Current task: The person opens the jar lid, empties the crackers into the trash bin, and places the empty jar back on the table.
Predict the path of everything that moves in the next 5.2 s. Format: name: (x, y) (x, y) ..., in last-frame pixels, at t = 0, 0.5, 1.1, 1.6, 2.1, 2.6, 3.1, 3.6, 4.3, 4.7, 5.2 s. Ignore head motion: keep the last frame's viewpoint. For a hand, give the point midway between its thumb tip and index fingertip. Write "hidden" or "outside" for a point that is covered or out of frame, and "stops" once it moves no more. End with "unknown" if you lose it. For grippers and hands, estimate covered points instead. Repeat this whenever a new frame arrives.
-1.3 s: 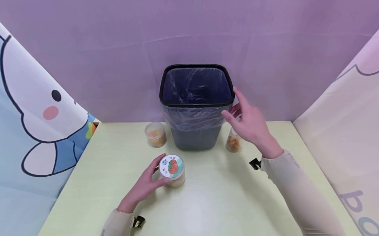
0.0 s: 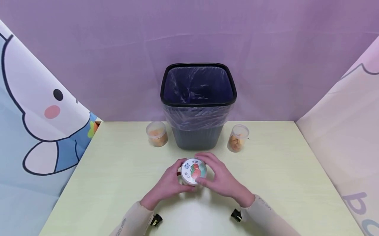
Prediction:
clear plastic jar: (194, 178) (195, 178) (195, 179) (195, 179) (196, 182) (196, 182) (197, 183) (199, 186) (199, 186) stops
round lid with fruit label: (194, 171) (195, 172) (195, 172) (195, 173) (196, 175) (196, 176) (197, 177) (199, 180) stops
left hand: (192, 175) (194, 175) (195, 175) (196, 176) (196, 179) (196, 180) (198, 181) (199, 182) (200, 184) (198, 185) (198, 186)
right hand: (193, 168) (193, 174) (192, 175) (193, 176) (195, 177) (197, 177) (203, 172) (199, 180) (197, 182) (198, 184) (203, 182)

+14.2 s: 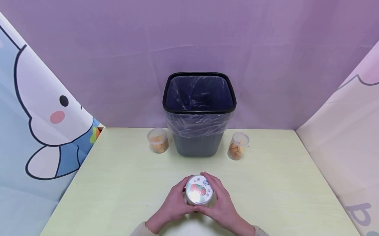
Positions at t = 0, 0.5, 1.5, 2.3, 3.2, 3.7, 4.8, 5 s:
round lid with fruit label: (199, 190) (199, 189) (198, 190) (199, 192) (199, 191) (205, 184) (232, 170) (233, 171)
right hand: (197, 190) (197, 190) (200, 188) (202, 193) (197, 191) (203, 184) (230, 169) (232, 169)

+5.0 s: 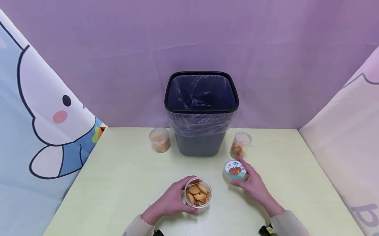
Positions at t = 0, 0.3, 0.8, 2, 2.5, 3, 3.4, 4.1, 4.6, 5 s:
clear plastic jar: (198, 195) (198, 195) (198, 195) (197, 195) (198, 195) (197, 194) (197, 193) (195, 190) (174, 165) (156, 144)
bunch of golden crackers: (197, 194) (197, 194) (197, 194) (197, 193) (197, 194) (197, 194) (196, 192) (194, 189) (174, 164) (156, 143)
right hand: (234, 169) (234, 172) (233, 174) (236, 151) (236, 124) (229, 104) (227, 97) stops

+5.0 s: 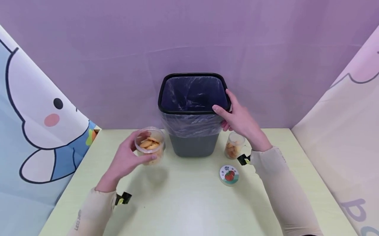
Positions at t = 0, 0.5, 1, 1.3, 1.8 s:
clear plastic jar: (150, 146) (140, 124) (138, 101) (141, 92) (150, 84)
bunch of golden crackers: (150, 144) (139, 124) (134, 104) (135, 95) (148, 89)
left hand: (151, 143) (143, 121) (140, 100) (143, 90) (151, 82)

